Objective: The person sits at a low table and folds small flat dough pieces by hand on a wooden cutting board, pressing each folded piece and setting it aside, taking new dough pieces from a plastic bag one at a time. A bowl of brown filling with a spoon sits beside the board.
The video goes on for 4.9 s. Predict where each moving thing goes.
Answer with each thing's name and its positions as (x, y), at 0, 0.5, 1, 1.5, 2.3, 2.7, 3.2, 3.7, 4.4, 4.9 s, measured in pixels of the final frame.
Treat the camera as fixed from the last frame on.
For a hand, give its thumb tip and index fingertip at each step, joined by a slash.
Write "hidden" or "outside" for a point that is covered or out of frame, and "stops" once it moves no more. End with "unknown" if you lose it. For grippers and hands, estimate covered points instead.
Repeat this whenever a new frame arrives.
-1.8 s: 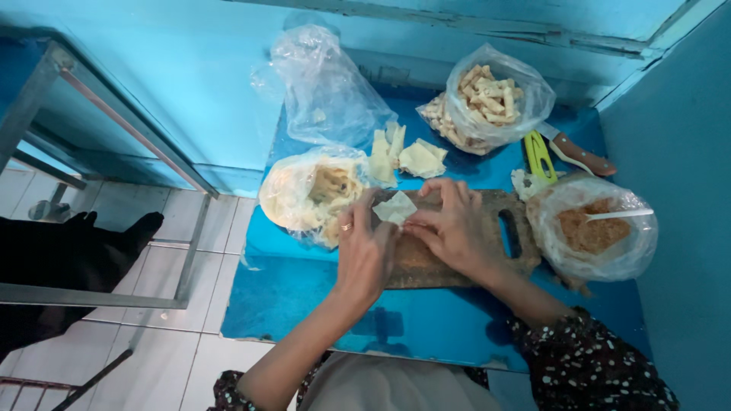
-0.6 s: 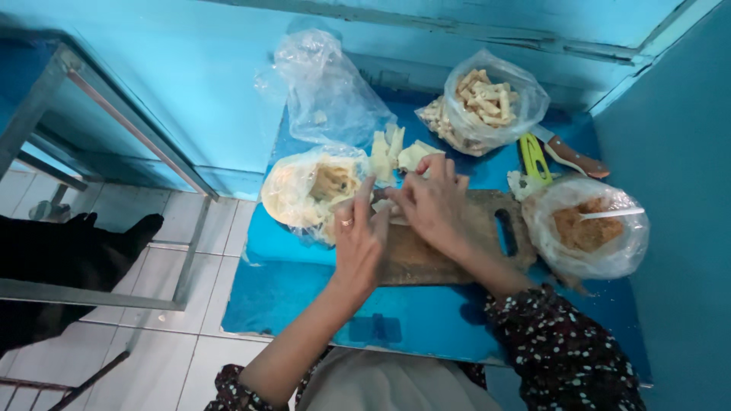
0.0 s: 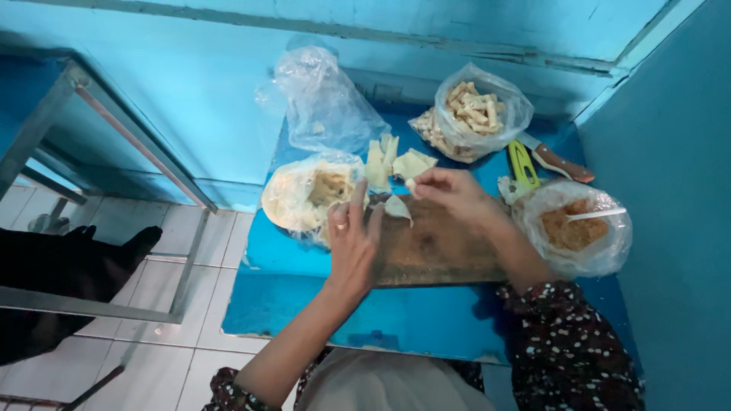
small rolled dough wrapper: (411, 185) (409, 217) (415, 249) (421, 273) (426, 270) (423, 271) (419, 266) (491, 145) hidden hidden
triangular dough wrapper: (397, 209) (397, 209) (397, 209) (397, 209) (397, 209) (397, 209) (397, 209) (397, 209) (380, 204) (391, 247)
left hand: (374, 227)/(379, 200) (389, 233)/(383, 208) (420, 267)/(415, 237) (417, 282)/(416, 267) (417, 278)/(422, 262) (423, 280)/(420, 264) (414, 278)/(415, 263) (370, 265)/(381, 230) (370, 216)/(370, 211) (389, 249)/(386, 245)
right hand: (415, 190)/(408, 185) (417, 212)/(401, 213) (428, 250)/(413, 229) (453, 274)/(445, 236) (445, 274)/(455, 233) (438, 276)/(456, 247) (431, 271)/(441, 238) (496, 152)/(516, 117) (395, 266)/(397, 216) (401, 243)/(392, 199)

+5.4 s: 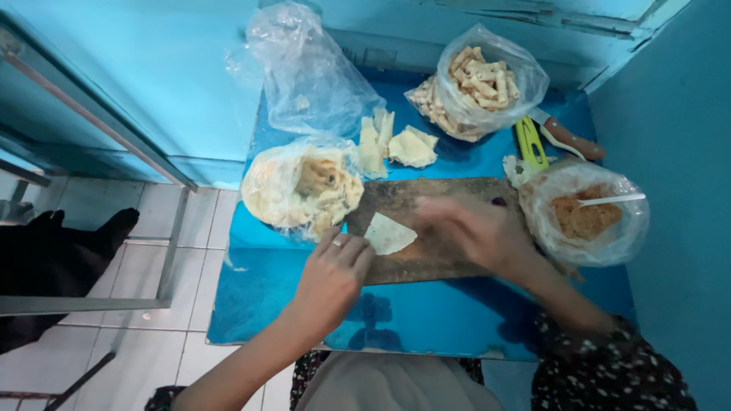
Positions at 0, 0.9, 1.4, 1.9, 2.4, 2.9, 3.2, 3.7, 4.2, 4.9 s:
left hand: (361, 270)/(369, 251) (358, 255)/(356, 247) (357, 253)/(346, 246) (358, 251)/(352, 246) (359, 250)/(355, 246) (355, 245)/(353, 239) (362, 246)/(358, 242) (371, 244)/(369, 231) (374, 249)/(380, 232) (371, 254)/(367, 236)
right hand: (447, 227)/(426, 209) (564, 215)/(576, 194) (568, 231)/(583, 206) (466, 214)/(472, 179) (395, 255)/(380, 237) (404, 231)/(403, 204) (409, 234)/(406, 202) (404, 232)/(406, 196) (399, 230)/(405, 196) (399, 244)/(394, 225)

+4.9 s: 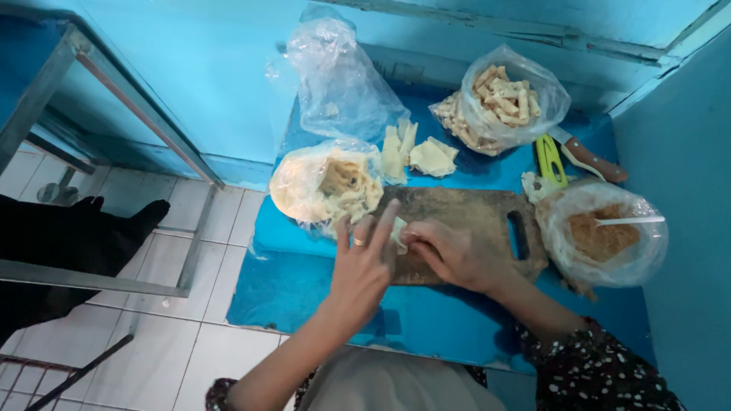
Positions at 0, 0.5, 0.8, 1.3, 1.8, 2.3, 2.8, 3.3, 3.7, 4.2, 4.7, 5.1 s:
triangular dough wrapper: (399, 234) (394, 227) (394, 225) (394, 223) (393, 221) (392, 220) (391, 219) (395, 215) (452, 158) (528, 81) stops
stack of dough wrappers: (433, 158) (433, 158) (433, 158) (433, 158) (433, 158) (433, 158) (433, 158) (433, 158) (433, 158) (427, 160) (444, 178) (505, 206)
left hand: (385, 257)/(383, 239) (391, 247)/(388, 238) (383, 241)/(384, 232) (385, 237)/(386, 225) (386, 242)/(391, 225) (387, 233)/(383, 223) (380, 204)/(379, 177) (274, 242)/(245, 225) (290, 248)/(267, 229) (299, 246)/(274, 224) stops
right hand: (413, 249)/(410, 230) (403, 237)/(401, 211) (403, 236)/(403, 212) (401, 231)/(409, 205) (403, 227)/(402, 210) (402, 227)/(402, 210) (399, 204)/(394, 193) (406, 226)/(394, 189) (485, 131)/(484, 113) (432, 164)/(431, 123) (454, 178)/(458, 150) (505, 202)/(512, 169)

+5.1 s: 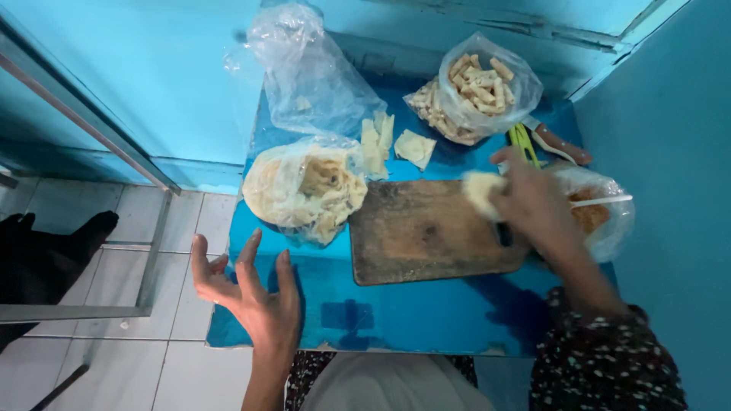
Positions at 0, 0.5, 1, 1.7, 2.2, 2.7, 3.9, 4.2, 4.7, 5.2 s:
stack of dough wrappers: (483, 194) (461, 231) (376, 286) (488, 282) (520, 214) (502, 202) (462, 208) (430, 167) (435, 212) (488, 162)
left hand: (280, 256)/(255, 234) (289, 248)/(268, 226) (359, 271)/(357, 236) (407, 258)/(440, 236) (396, 272)/(415, 250) (391, 383)/(421, 387) outside/(414, 410) (392, 277)/(399, 241) (384, 206)/(397, 178) (379, 208)/(396, 178)
right hand: (483, 190)/(488, 157) (468, 227)/(471, 194) (389, 293)/(394, 285) (496, 275)/(500, 267) (523, 216)/(524, 200) (512, 205)/(530, 185) (473, 204)/(479, 169) (457, 159)/(460, 127) (446, 204)/(443, 176) (479, 171)/(481, 138)

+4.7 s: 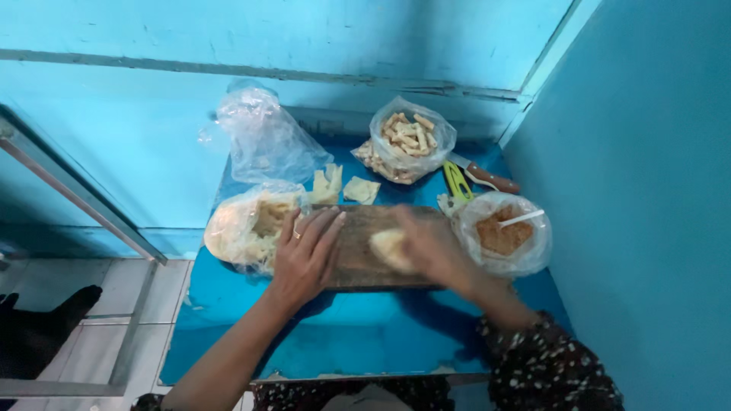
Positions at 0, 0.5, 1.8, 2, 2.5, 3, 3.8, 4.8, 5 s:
stack of dough wrappers: (392, 249) (429, 199) (359, 237) (370, 224) (369, 241) (365, 243) (358, 240) (353, 249) (348, 245)
left hand: (336, 242)/(342, 215) (332, 245)/(341, 215) (335, 237)/(362, 235) (336, 240)/(360, 231) (345, 245)/(351, 227) (324, 236)/(331, 220) (343, 245)/(353, 240) (348, 252)/(352, 249) (345, 250)/(348, 248)
right hand: (400, 240)/(394, 215) (424, 207)/(420, 179) (368, 252)/(365, 225) (382, 232)/(378, 209) (384, 229)/(386, 200) (376, 270)/(360, 237) (369, 254)/(362, 236) (373, 248)/(367, 237) (369, 250)/(361, 228)

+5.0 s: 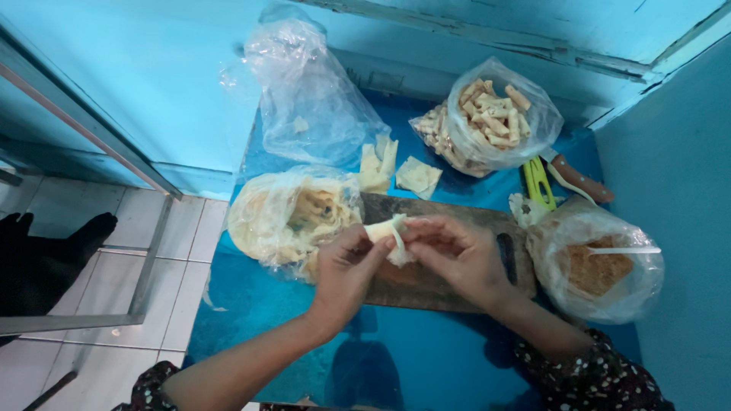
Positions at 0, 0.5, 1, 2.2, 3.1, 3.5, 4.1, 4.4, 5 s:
stack of dough wrappers: (392, 239) (396, 234) (398, 234) (393, 233) (380, 194) (366, 216) (297, 301) (325, 303) (310, 308)
thin single dough sheet: hidden hidden hidden hidden (415, 187) (427, 192) (399, 220) stops
left hand: (388, 244)/(390, 241) (405, 263)/(402, 238) (404, 262)/(404, 238) (395, 249)/(396, 237) (383, 209)/(386, 196) (364, 217)/(364, 202) (290, 303)/(292, 285) (321, 312)/(309, 269) (391, 314)/(392, 295)
right hand: (416, 250)/(410, 221) (420, 243)/(423, 209) (417, 243)/(420, 209) (423, 238)/(429, 208) (431, 200)/(438, 159) (454, 194)/(450, 161) (414, 235)/(407, 213) (415, 242)/(412, 216) (408, 242)/(405, 213)

